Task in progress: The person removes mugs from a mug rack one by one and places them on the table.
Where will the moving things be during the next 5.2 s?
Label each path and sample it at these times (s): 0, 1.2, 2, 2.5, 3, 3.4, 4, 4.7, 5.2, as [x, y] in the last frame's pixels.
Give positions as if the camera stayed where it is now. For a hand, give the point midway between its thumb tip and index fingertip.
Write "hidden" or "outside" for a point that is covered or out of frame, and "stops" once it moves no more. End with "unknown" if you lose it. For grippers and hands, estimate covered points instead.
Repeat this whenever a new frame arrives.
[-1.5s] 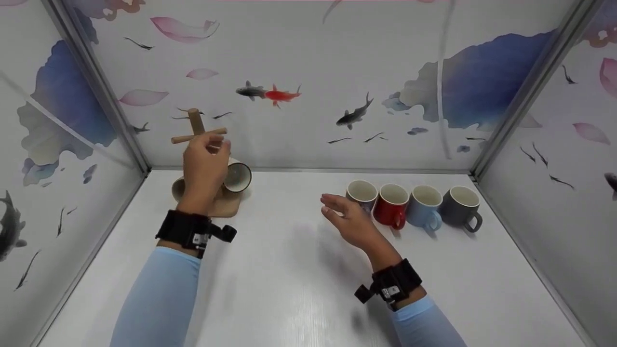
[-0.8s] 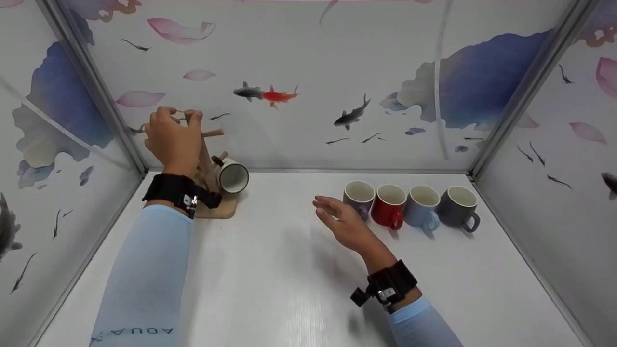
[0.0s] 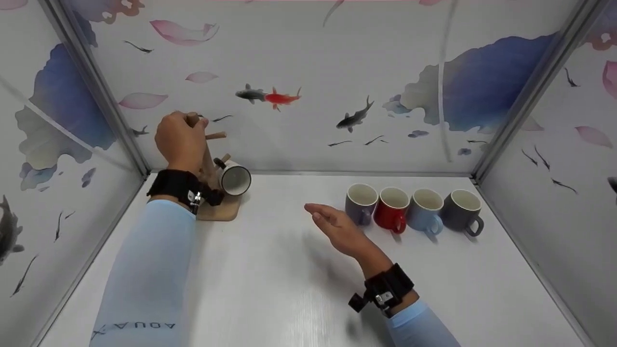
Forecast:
white ribbed mug with black rim: [234, 179] [228, 197] [223, 201] [225, 201] [225, 201] [225, 201] [225, 200] [221, 203] [212, 204]
left hand: [208, 122] [208, 122] [211, 119] [203, 118] [200, 170] [203, 193] [208, 200] [216, 199] [206, 197]

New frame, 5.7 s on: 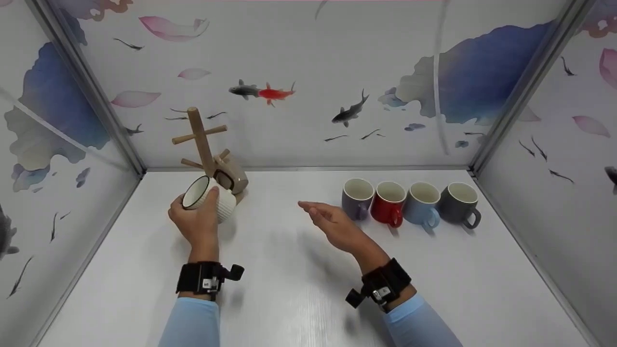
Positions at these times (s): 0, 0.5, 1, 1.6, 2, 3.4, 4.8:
white ribbed mug with black rim: [209, 199] [216, 192] [279, 198] [293, 212] [294, 215] [323, 200] [324, 200]
left hand: [207, 191] [223, 184] [288, 194] [303, 210] [302, 212] [308, 217] [309, 219]
right hand: [308, 209] [307, 209] [316, 202] [319, 223] [320, 227] [332, 214] [328, 216]

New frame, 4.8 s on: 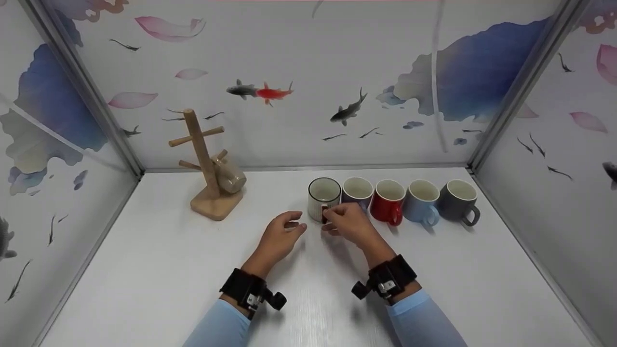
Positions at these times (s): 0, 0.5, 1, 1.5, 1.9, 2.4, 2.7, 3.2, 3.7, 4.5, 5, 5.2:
beige mug: [229, 175] [229, 175] [229, 175] [229, 175] [229, 175] [230, 178] [230, 177] [225, 182] [227, 190] [226, 191] [215, 196] [214, 196]
left hand: [309, 219] [306, 211] [283, 197] [234, 168] [193, 127] [206, 125] [206, 126] [199, 127] [199, 128] [197, 121] stops
right hand: [328, 215] [332, 208] [323, 204] [316, 207] [317, 206] [311, 210] [305, 215] [304, 218] stops

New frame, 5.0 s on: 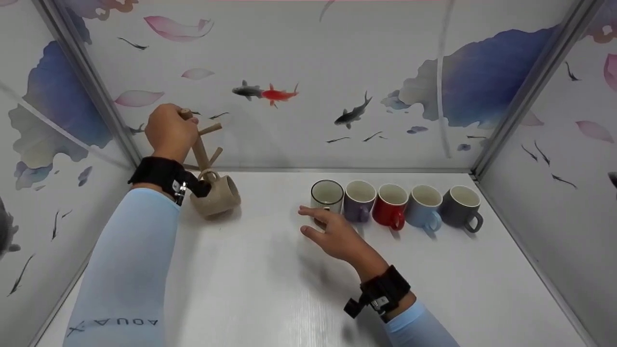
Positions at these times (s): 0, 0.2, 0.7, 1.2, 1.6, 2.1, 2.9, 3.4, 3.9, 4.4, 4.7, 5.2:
beige mug: [218, 196] [217, 196] [215, 196] [218, 195] [218, 195] [215, 195] [220, 192] [221, 190] [223, 191] [248, 189] [284, 193] [305, 198]
left hand: [200, 120] [200, 120] [200, 119] [197, 144] [196, 184] [210, 194] [220, 198] [223, 197] [226, 198] [250, 197] [284, 203] [307, 211]
right hand: [304, 222] [303, 222] [304, 222] [305, 222] [305, 222] [305, 222] [297, 225] [297, 225] [298, 224] [302, 215] [314, 201] [322, 194]

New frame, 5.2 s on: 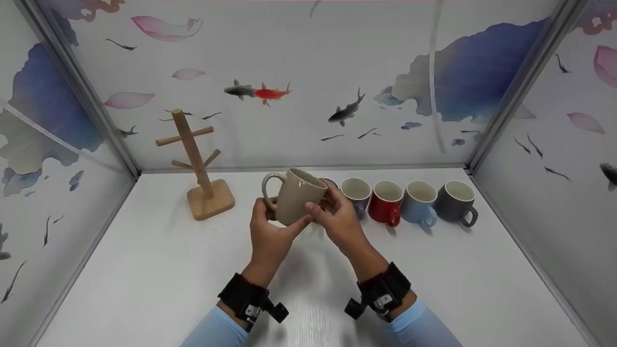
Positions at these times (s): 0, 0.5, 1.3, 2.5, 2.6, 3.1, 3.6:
beige mug: [300, 197] [314, 199] [309, 206] [284, 193] stops
left hand: [302, 210] [309, 206] [295, 212] [282, 203] [284, 205] [287, 206] [296, 211]
right hand: [316, 192] [326, 189] [318, 199] [331, 191] stops

